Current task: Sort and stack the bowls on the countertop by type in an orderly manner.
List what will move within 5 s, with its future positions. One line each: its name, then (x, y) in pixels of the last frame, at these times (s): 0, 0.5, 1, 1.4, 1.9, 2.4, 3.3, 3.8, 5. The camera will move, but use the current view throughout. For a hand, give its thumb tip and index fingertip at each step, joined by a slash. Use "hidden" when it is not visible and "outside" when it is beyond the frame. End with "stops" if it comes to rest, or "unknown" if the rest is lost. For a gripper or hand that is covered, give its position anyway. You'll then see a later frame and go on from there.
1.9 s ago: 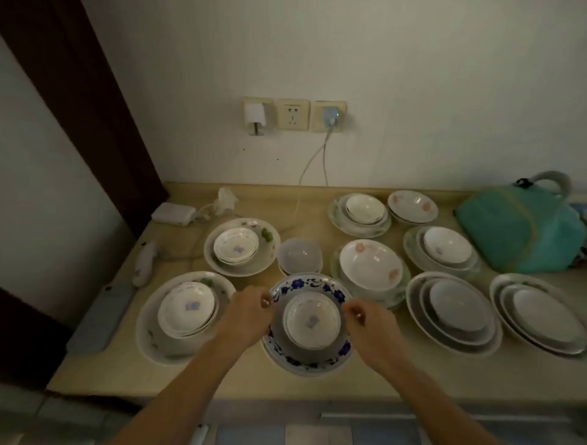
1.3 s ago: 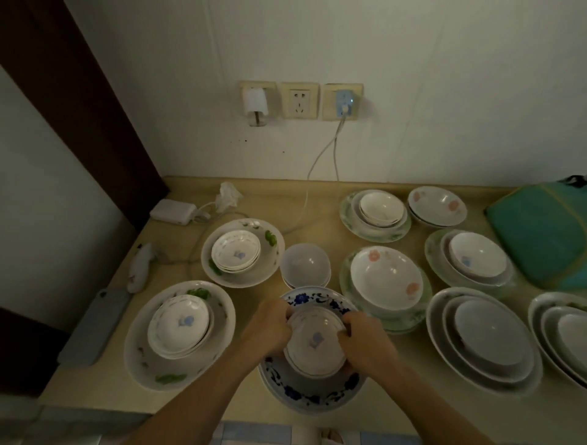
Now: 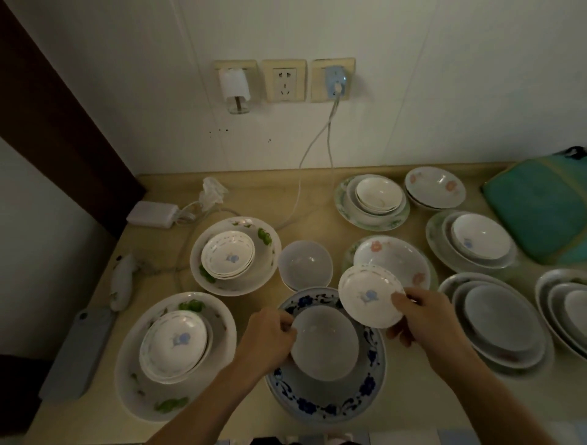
small white saucer with blue flower: (371, 295) (341, 293) (256, 278) (134, 301) (133, 301) (146, 291) hidden hidden (123, 318)
small white saucer with blue flower: (227, 252) (227, 252) (227, 252) (227, 252) (229, 253) (224, 263) (151, 294) (131, 303) (141, 307)
small white saucer with blue flower: (173, 343) (173, 343) (173, 343) (173, 343) (173, 343) (173, 343) (173, 343) (173, 342) (160, 299)
left hand: (290, 329)/(291, 333) (301, 331)/(300, 347) (236, 268)/(248, 263) (117, 302)/(121, 294) (112, 299)/(127, 289) (131, 289)/(139, 284) (141, 311)/(149, 287) (117, 319)/(118, 292) (126, 297)/(144, 286)
right hand: (394, 296)/(383, 299) (362, 293)/(351, 292) (276, 270)/(266, 273) (229, 267)/(230, 259) (234, 274)/(231, 267) (225, 268)/(229, 267) (165, 318)/(159, 313) (195, 326)/(201, 326) (194, 296)/(189, 306)

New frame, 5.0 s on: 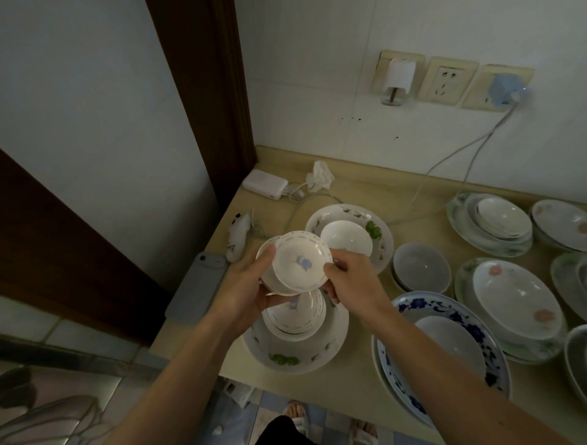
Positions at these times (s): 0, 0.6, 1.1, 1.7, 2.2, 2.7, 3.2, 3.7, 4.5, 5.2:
small white saucer with blue flower: (302, 261) (252, 271) (245, 262) (294, 275) hidden hidden hidden hidden hidden hidden
small white saucer with blue flower: (295, 311) (293, 303) (302, 293) (310, 256) (319, 270) (433, 310) outside (552, 426) (541, 417) (555, 414)
plain white rice bowl: (450, 347) (450, 347) (450, 347) (450, 347) (450, 347) (450, 347) (450, 347) (450, 347) (440, 352) (391, 301)
left hand: (279, 250)/(287, 245) (243, 278)/(245, 256) (234, 268)/(236, 249) (288, 255)/(302, 244) (311, 274)/(314, 248) (416, 308)/(447, 285) (501, 306)/(505, 303) (421, 354)/(409, 337) (412, 360)/(411, 340) (364, 311)/(371, 293)
right hand: (329, 267)/(322, 274) (304, 283)/(312, 285) (321, 275)/(321, 278) (341, 250)/(339, 265) (342, 260)/(341, 269) (393, 338)/(437, 262) (555, 441)/outside outside/(535, 377) (499, 432)/(533, 373) (447, 317)/(463, 279)

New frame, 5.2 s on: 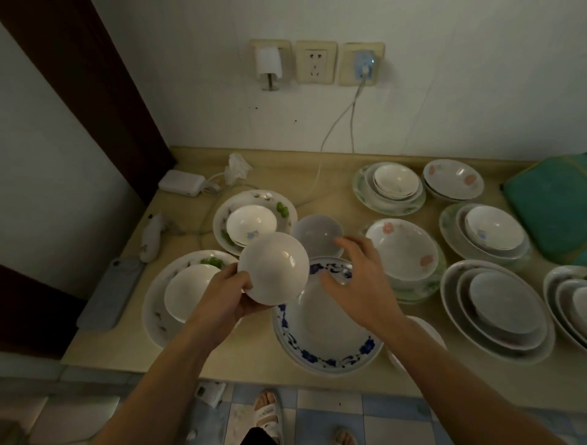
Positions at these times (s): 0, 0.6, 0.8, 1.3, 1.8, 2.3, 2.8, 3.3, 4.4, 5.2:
plain white rice bowl: (273, 268) (227, 250) (224, 243) (241, 231) (253, 227) (247, 237) (183, 257) (161, 264) (158, 264) (151, 269)
greyish rice bowl: (317, 236) (313, 234) (314, 233) (325, 209) (272, 209) (259, 220) (185, 233) (163, 241) (159, 239) (153, 244)
left hand: (251, 282)/(258, 264) (203, 237)/(216, 236) (200, 231)/(219, 229) (215, 222)/(237, 225) (240, 209)/(265, 222) (238, 211)/(265, 216) (176, 240)/(186, 231) (152, 247)/(162, 237) (145, 244)/(158, 237) (138, 247)/(150, 239)
right hand: (319, 273)/(335, 237) (292, 246)/(320, 217) (295, 248)/(324, 218) (309, 204)/(345, 194) (254, 230)/(283, 177) (242, 245)/(265, 183) (244, 228)/(263, 194) (233, 247)/(244, 202) (235, 215)/(255, 196) (240, 250)/(243, 202)

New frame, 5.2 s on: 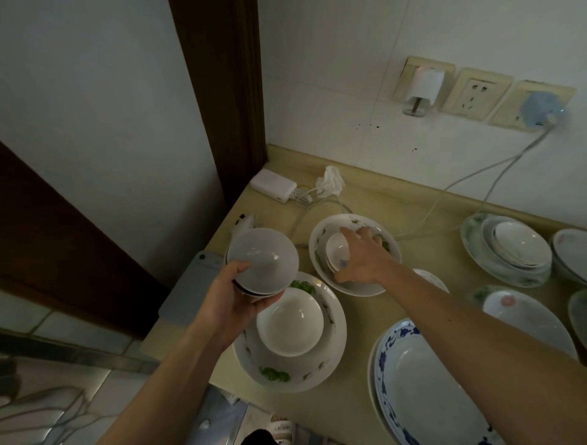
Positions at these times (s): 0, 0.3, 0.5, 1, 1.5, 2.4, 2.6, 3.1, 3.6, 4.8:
plain white rice bowl: (259, 290) (267, 289) (283, 285) (304, 264) hidden hidden hidden hidden hidden hidden
greyish rice bowl: (262, 261) (271, 261) (288, 259) (305, 257) hidden hidden hidden hidden hidden hidden
nested pair of white bowls with blue flower: (344, 252) (350, 228) (330, 218) (326, 242) (411, 256) (529, 242) (516, 237) (477, 243) (461, 247) (454, 248)
left hand: (256, 267)/(253, 251) (264, 259)/(266, 253) (275, 246)/(285, 242) (293, 226)/(336, 235) (372, 233)/(396, 245) (489, 234)/(476, 236) (477, 229)/(467, 233) (459, 225)/(443, 241) (440, 219)/(425, 237) (359, 251)/(356, 243)
right hand: (334, 280)/(343, 226) (336, 238)/(351, 195) (329, 237)/(328, 180) (316, 283)/(318, 202) (357, 293)/(394, 210) (542, 230)/(507, 240) (523, 227)/(506, 238) (482, 240)/(475, 243) (471, 244)/(474, 248) (403, 274)/(402, 254)

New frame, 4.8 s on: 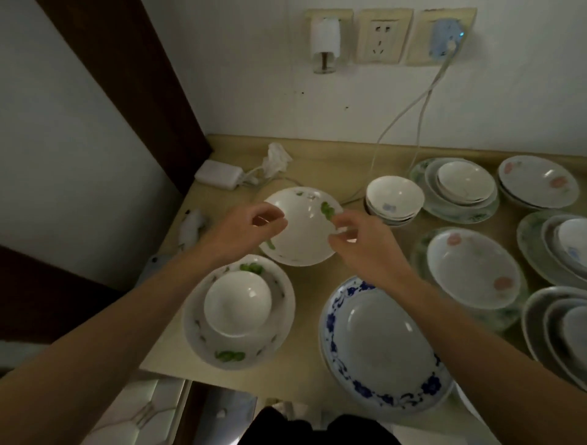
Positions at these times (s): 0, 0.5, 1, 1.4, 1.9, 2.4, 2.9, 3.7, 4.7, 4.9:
nested pair of plain white bowls: (238, 303) (238, 308) (232, 294) (228, 274) (272, 254) (384, 228) (415, 175) (406, 191) (399, 189) (399, 189)
left hand: (285, 222)/(286, 215) (243, 352)/(262, 278) (236, 314)/(251, 257) (225, 273)/(246, 239) (275, 272)/(286, 212) (391, 256)/(399, 188) (414, 208)/(415, 145) (414, 218)/(410, 165) (354, 237)/(351, 231) (354, 236)/(350, 233)
right hand: (329, 235)/(330, 216) (277, 287)/(274, 278) (264, 284)/(264, 283) (253, 273)/(248, 262) (295, 254)/(285, 238) (402, 231)/(390, 216) (489, 268)/(507, 252) (450, 297)/(502, 253) (393, 244)/(393, 240) (399, 244)/(395, 242)

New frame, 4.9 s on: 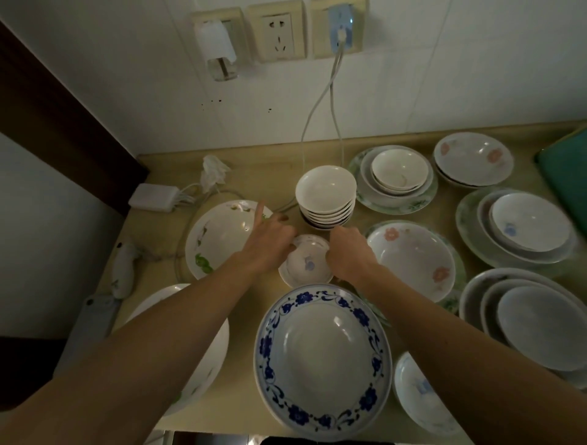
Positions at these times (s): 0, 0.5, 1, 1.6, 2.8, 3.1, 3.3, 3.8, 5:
small white saucer with blue flower: (307, 261) (312, 241) (291, 220) (285, 251) (408, 299) (443, 382) (434, 385) stops
small white bowl with blue flower: hidden (311, 265) (281, 248) (269, 276) (317, 265) (354, 279) (360, 280) (344, 267) (325, 174)
left hand: (293, 245)/(290, 241) (295, 225)/(294, 223) (259, 201)/(281, 198) (265, 235)/(277, 220) (297, 227)/(315, 236) (337, 239)/(354, 248) (346, 243)/(363, 249) (322, 229)/(346, 240) (263, 276)/(268, 267)
right hand: (336, 248)/(334, 245) (341, 236)/(343, 238) (322, 227)/(318, 225) (306, 238)/(312, 237) (439, 315)/(430, 337) (485, 398)/(485, 439) (474, 400)/outside (456, 376)/(469, 399) (309, 201)/(336, 143)

